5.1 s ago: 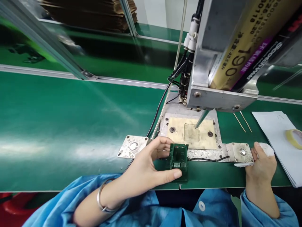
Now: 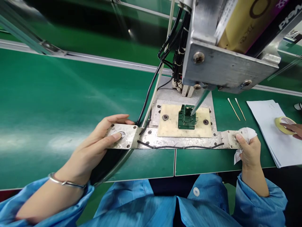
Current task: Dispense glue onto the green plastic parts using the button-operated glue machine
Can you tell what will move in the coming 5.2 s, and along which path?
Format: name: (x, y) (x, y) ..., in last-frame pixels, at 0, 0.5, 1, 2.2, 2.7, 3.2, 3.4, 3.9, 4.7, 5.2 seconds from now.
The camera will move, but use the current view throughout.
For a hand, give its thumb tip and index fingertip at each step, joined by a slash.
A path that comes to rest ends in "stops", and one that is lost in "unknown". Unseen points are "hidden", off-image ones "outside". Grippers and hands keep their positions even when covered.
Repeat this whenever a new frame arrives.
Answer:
left hand: (122, 130)/(125, 117) (122, 131)/(124, 115) (125, 130)/(127, 117) (131, 133)/(127, 117) unknown

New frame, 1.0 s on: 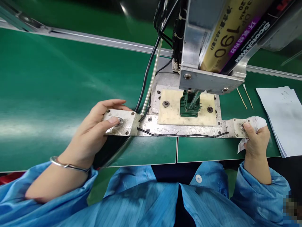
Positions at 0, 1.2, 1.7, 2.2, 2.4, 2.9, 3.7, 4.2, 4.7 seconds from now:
green plastic part: (190, 105) (190, 105) (190, 105) (190, 105) (190, 105) (190, 105) (190, 105) (190, 106) (180, 167)
crumpled white tissue: (255, 125) (251, 125) (250, 124) (253, 125) (253, 125) (255, 125) (255, 126) (254, 125) (269, 141)
left hand: (121, 116)/(123, 102) (128, 119)/(124, 103) unknown
right hand: (243, 122)/(247, 125) (243, 122)/(248, 125) (241, 121)/(244, 122) (241, 122)/(244, 122) (242, 123)/(245, 124) (243, 122)/(247, 126) (242, 123)/(246, 126) (242, 123)/(245, 126) (273, 137)/(267, 144)

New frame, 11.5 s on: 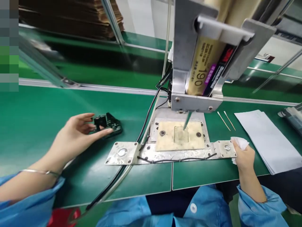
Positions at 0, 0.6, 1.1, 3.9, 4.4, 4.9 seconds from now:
green plastic part: (107, 125) (176, 146) (181, 132) stops
left hand: (110, 126)/(94, 118) (185, 145)/(177, 135) (189, 140)/(180, 126) unknown

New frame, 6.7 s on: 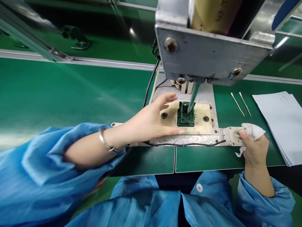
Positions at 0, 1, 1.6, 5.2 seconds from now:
green plastic part: (186, 115) (175, 171) (179, 191) (137, 130)
crumpled white tissue: (253, 132) (243, 183) (190, 208) (256, 132)
left hand: (182, 132)/(177, 97) (172, 199)/(161, 160) (175, 221)/(148, 207) (135, 148)/(147, 118)
right hand: (240, 130)/(244, 127) (213, 179)/(220, 179) (183, 207)/(180, 201) (250, 127)/(249, 127)

